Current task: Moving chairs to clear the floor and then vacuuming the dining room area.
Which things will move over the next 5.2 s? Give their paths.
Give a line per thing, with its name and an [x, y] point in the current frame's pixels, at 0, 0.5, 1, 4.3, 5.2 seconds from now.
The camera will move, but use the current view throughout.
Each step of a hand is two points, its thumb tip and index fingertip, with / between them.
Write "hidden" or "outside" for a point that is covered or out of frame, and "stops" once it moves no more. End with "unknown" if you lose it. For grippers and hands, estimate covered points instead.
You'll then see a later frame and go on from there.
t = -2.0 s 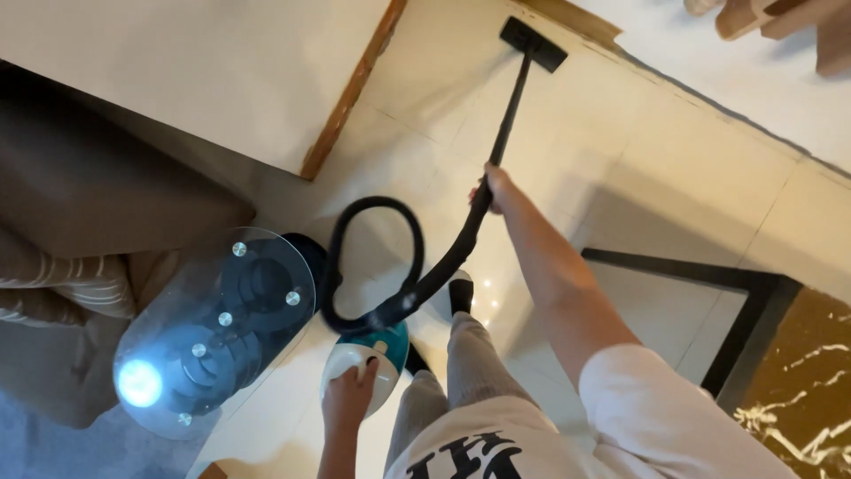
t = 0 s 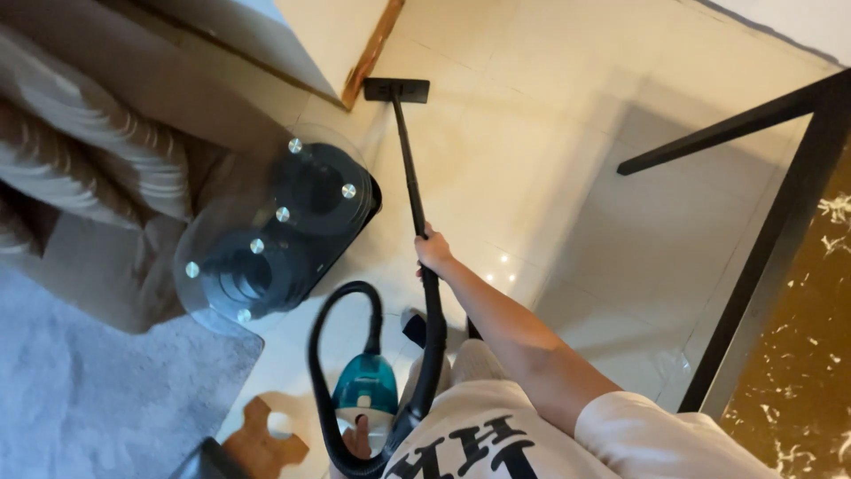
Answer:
black vacuum wand with floor nozzle and hose: [416, 210] [445, 287] [426, 401] [565, 427] outside
right hand: [417, 239]/[424, 228] [451, 314]/[449, 297] [422, 439]/[416, 450] [551, 440]/[541, 451] outside

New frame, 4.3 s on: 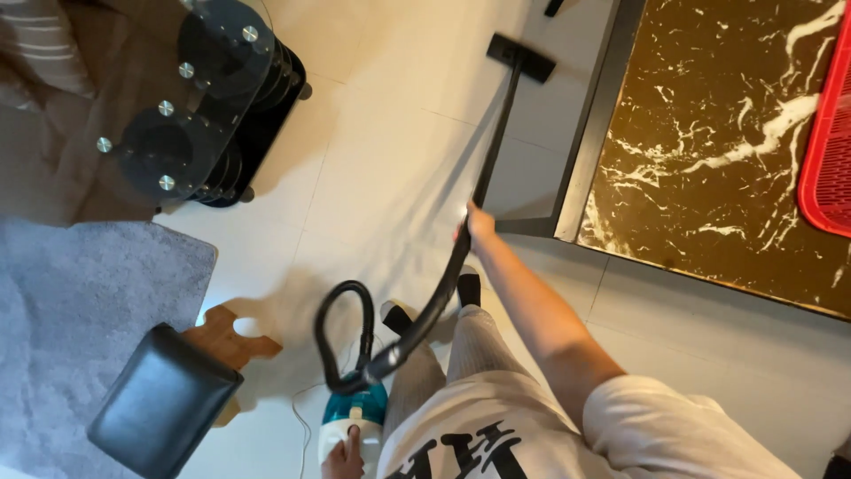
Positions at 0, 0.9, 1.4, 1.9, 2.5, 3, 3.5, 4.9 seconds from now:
teal and white vacuum cleaner body: [354, 420] hidden hidden outside outside outside outside outside
black vacuum wand with floor nozzle and hose: [484, 184] [402, 283] [486, 141] [465, 246] [462, 390] [469, 322] outside outside
right hand: [472, 199]/[466, 216] [370, 328]/[367, 344] [471, 164]/[474, 173] [451, 272]/[449, 283] [469, 424]/[476, 445] [478, 347]/[486, 343] outside outside

